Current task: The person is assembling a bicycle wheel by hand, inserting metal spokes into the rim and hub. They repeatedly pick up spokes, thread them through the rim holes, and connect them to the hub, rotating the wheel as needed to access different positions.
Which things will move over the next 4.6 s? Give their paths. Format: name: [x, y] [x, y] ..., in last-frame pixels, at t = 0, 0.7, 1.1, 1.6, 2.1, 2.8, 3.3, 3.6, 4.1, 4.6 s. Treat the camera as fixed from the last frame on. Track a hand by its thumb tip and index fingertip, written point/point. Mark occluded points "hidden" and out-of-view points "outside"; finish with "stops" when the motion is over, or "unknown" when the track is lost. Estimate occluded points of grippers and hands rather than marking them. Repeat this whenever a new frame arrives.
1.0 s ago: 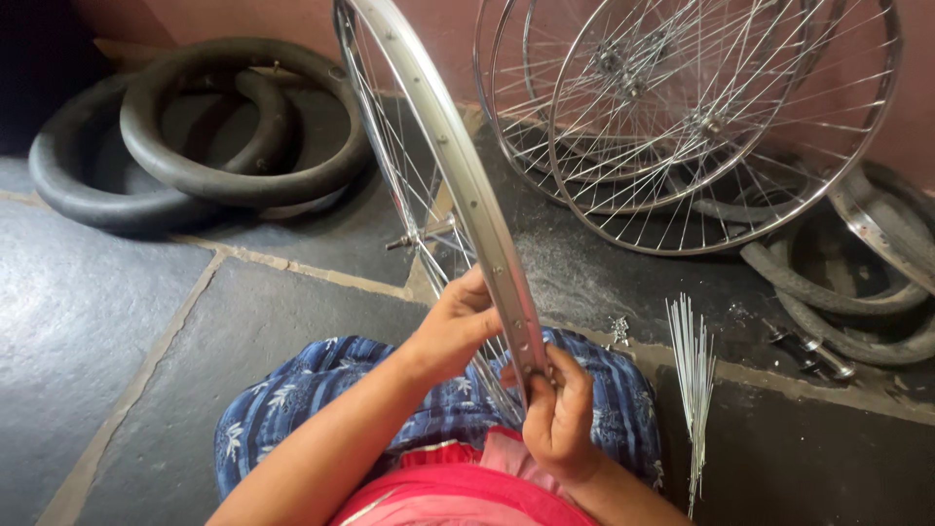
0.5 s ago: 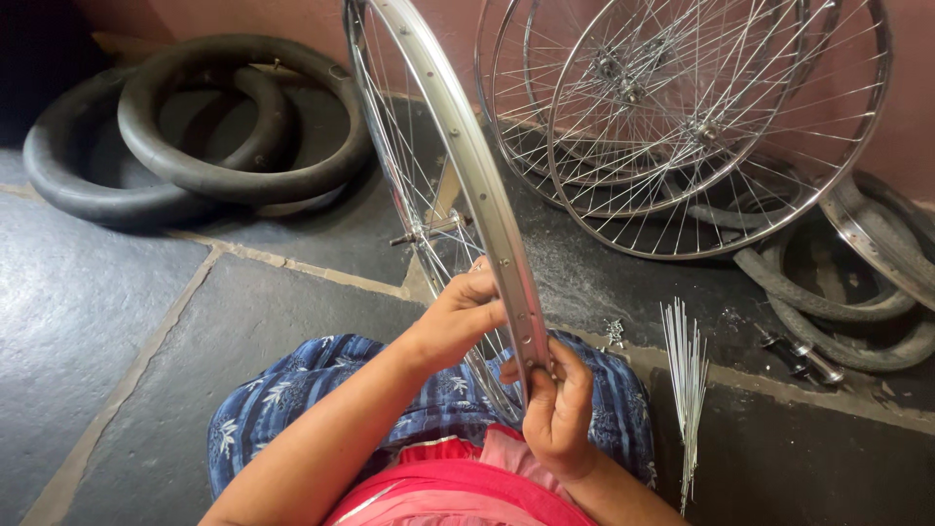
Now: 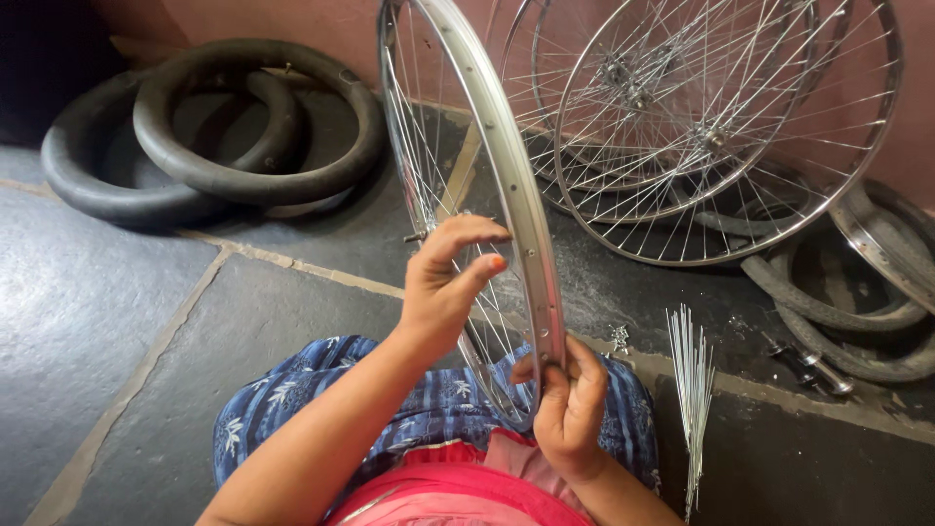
partly laced silver bicycle wheel: [467, 219] [468, 221] [470, 220] [451, 202] [405, 213] [414, 211] [402, 226] [397, 233] [396, 225] [358, 222]
single thin metal spoke: hidden hidden hidden hidden hidden hidden [701, 418] [712, 395] [610, 305] [519, 224]
left hand: [501, 266]/[500, 246] [510, 249]/[531, 242] [519, 257]/[522, 254] [436, 196]/[459, 183] [335, 284]/[338, 234] [351, 311]/[312, 245] [329, 378]/[319, 288] [306, 391]/[292, 301] [299, 352]/[280, 270] [246, 351]/[219, 281]
right hand: [551, 371]/[562, 338] [544, 375]/[555, 341] [545, 373]/[556, 340] [478, 360]/[496, 302] [570, 373]/[572, 344] [682, 436]/[690, 446] [726, 456]/[725, 458] [766, 442]/[764, 436] [718, 284]/[704, 274] [602, 269]/[581, 260]

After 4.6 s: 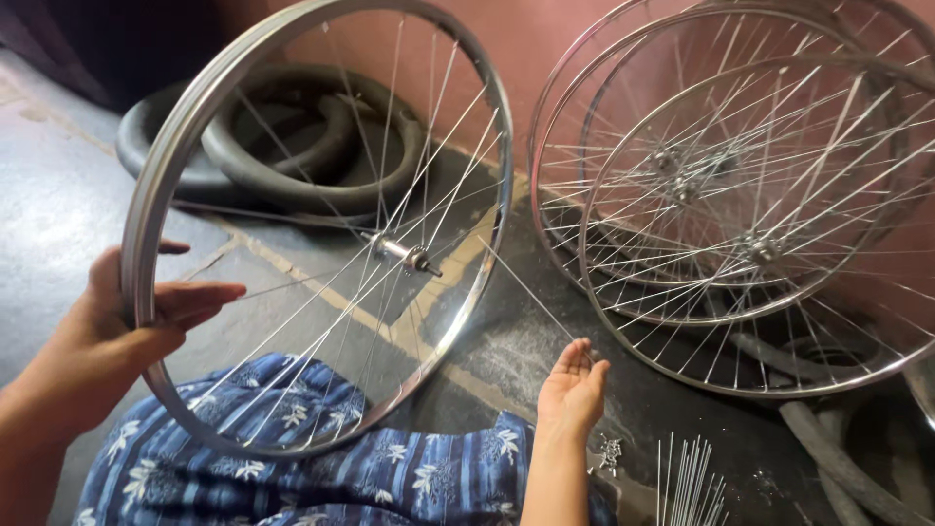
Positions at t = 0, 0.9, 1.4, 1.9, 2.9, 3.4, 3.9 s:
partly laced silver bicycle wheel: [343, 237] [363, 241] [364, 241] [365, 241] [372, 244] [382, 243] [401, 259]
single thin metal spoke: [530, 292] [544, 292] [521, 320] [535, 318] [528, 317] [507, 299] [390, 241]
left hand: [170, 336]/[172, 254] [199, 346]/[205, 259] [196, 346]/[208, 249] [196, 350]/[207, 253] [192, 359]/[205, 261] [210, 365]/[229, 272] [265, 349]/[268, 262]
right hand: [611, 366]/[588, 349] [619, 359]/[602, 349] [615, 353]/[599, 351] [635, 367]/[616, 360] [623, 361]/[605, 355] [590, 332]/[576, 329] [462, 281]/[490, 267]

